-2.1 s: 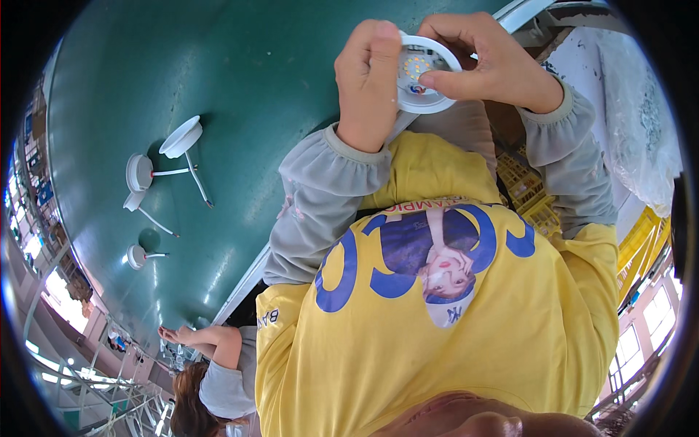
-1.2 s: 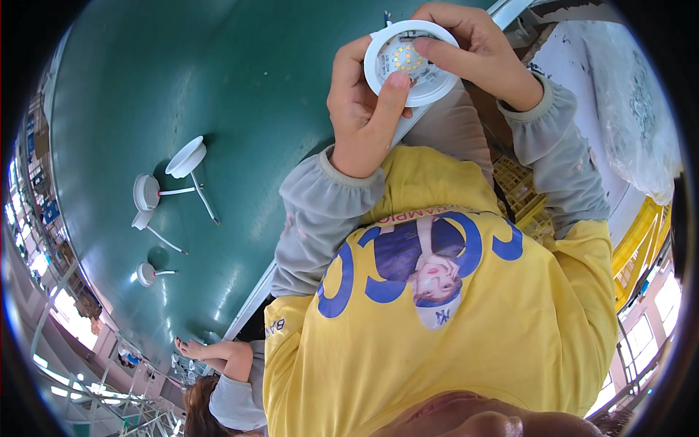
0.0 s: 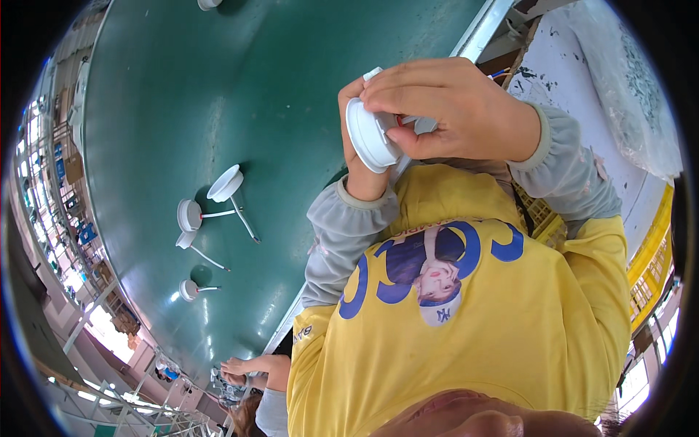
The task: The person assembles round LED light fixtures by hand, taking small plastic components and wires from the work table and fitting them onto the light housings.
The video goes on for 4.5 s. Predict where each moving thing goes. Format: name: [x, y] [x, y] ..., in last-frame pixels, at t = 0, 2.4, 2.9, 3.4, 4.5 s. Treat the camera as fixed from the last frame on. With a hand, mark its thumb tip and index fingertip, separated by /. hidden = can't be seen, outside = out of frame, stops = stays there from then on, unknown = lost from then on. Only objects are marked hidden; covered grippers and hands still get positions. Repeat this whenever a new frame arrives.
round white LED housing with wire: [226, 184] [226, 184] [226, 184] [224, 142] outside
left hand: [398, 115]/[372, 79] [400, 46]/[422, 24] [445, 57]/[454, 55] [436, 74]/[436, 64] [457, 8]/outside

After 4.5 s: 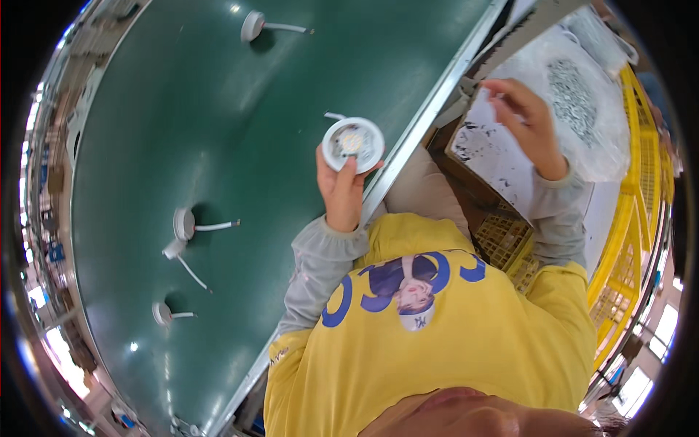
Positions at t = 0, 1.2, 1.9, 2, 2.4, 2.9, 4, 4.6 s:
round white LED housing with wire: [353, 145] [358, 160] [347, 162] [343, 168] [347, 176] [344, 180] [329, 167] [337, 160]
small white plastic switch piece: hidden [542, 87] [387, 175] [387, 186] hidden hidden [350, 131] hidden
left hand: [352, 156]/[340, 128] [365, 160]/[338, 140] [355, 161]/[337, 154] [355, 159]/[330, 156] [364, 168]/[329, 159] [360, 169]/[328, 162] [327, 157]/[332, 156] [342, 152]/[347, 149]
right hand: [497, 105]/[487, 85] [553, 93]/[551, 85] [398, 170]/[393, 165] [400, 181]/[394, 176] [406, 191]/[396, 184] [404, 195]/[387, 186] [375, 149]/[359, 123] [385, 166]/[357, 139]

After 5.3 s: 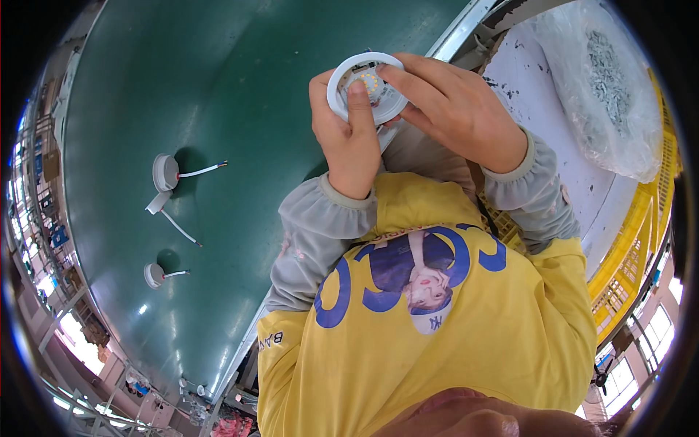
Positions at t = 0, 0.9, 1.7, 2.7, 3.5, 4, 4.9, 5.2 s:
round white LED housing with wire: [368, 88] [314, 104] [305, 129] [353, 140] [338, 139] [347, 138] [328, 131] [331, 134]
small white plastic switch piece: hidden [406, 95] [379, 56] [391, 108] hidden hidden hidden hidden
left hand: [357, 80]/[355, 76] [294, 100]/[298, 88] [274, 125]/[301, 110] [352, 131]/[352, 123] [334, 131]/[334, 121] [347, 132]/[344, 124] [315, 125]/[318, 115] [322, 125]/[325, 113]
right hand: [409, 106]/[395, 74] [399, 89]/[365, 60] [387, 63]/[378, 45] [376, 117]/[360, 107] [358, 83]/[351, 83] [350, 108]/[342, 104] [348, 107]/[343, 100] [336, 106]/[335, 101]

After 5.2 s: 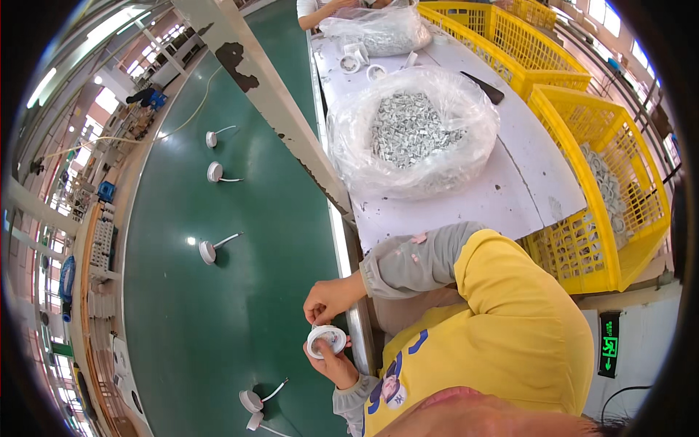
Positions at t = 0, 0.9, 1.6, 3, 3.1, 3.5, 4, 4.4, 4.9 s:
round white LED housing with wire: [327, 341] [326, 342] [328, 339] [325, 325] [325, 325] [330, 328] stops
left hand: [317, 340]/[317, 333] [318, 340]/[313, 333] [322, 338]/[320, 330] [316, 320]/[314, 315] [316, 321]/[315, 314] [321, 324]/[315, 314] [320, 326]/[319, 318] [321, 327]/[318, 319] [321, 330]/[314, 325]
right hand: [317, 326]/[316, 324] [325, 329]/[328, 327] [320, 329]/[321, 327] [317, 305]/[315, 307] [318, 307]/[316, 308] [319, 309]/[324, 308] [321, 312]/[320, 312] [321, 325]/[321, 317] [327, 323]/[324, 318]

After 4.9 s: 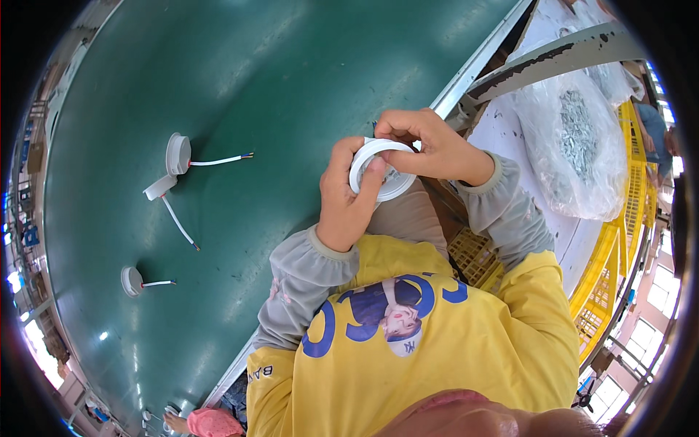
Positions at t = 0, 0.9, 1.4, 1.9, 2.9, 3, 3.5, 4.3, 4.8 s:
round white LED housing with wire: [382, 169] [374, 173] [373, 177] [370, 178] [358, 187] [362, 179] [358, 174] [328, 209] [332, 207]
left hand: [373, 159]/[368, 144] [365, 155]/[363, 152] [365, 160]/[365, 159] [362, 163]/[361, 159] [351, 174]/[348, 166] [359, 169]/[355, 158] [358, 169]/[352, 145] [302, 160]/[339, 153] [312, 160]/[349, 160]
right hand: [388, 158]/[388, 149] [383, 163]/[386, 157] [379, 168]/[389, 161] [379, 170]/[384, 158] [361, 186]/[374, 172] [364, 175]/[369, 162] [366, 172]/[361, 158] [357, 215]/[333, 187] [358, 212]/[335, 187]

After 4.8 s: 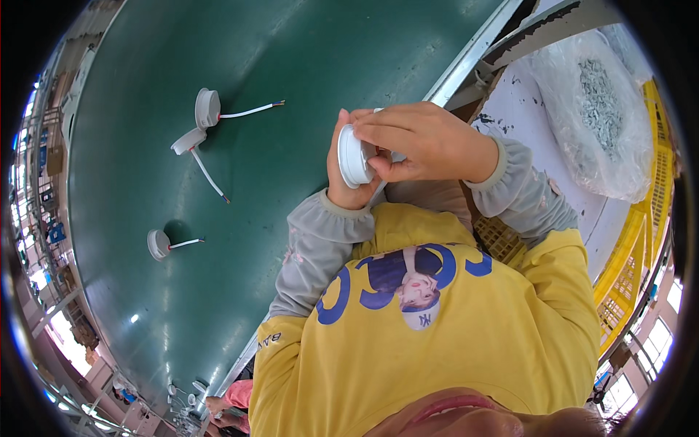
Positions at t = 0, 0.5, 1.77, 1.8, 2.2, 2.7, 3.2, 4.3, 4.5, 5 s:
round white LED housing with wire: [357, 156] [346, 153] [351, 98] [349, 97] [359, 98] [623, 168] [585, 322] hidden hidden hidden
round white LED housing with wire: [208, 108] [208, 108] [208, 108] [208, 108] [208, 108] [208, 108] [208, 108] [205, 92] [221, 96] [285, 176]
left hand: [338, 115]/[373, 114] [325, 126]/[354, 126] [347, 120]/[339, 90] [351, 121]/[337, 90] [371, 129]/[344, 97] [369, 140]/[365, 119] [363, 125]/[364, 110] [319, 139]/[312, 125] [298, 136]/[304, 126] [320, 157]/[337, 130]
right hand: [383, 160]/[359, 133] [370, 169]/[359, 140] [380, 126]/[357, 73] [382, 122]/[358, 70] [387, 99]/[360, 69] [626, 176]/[621, 152] [584, 323]/[591, 323] [246, 93]/[242, 85] [293, 81]/[291, 79] [381, 145]/[366, 132]

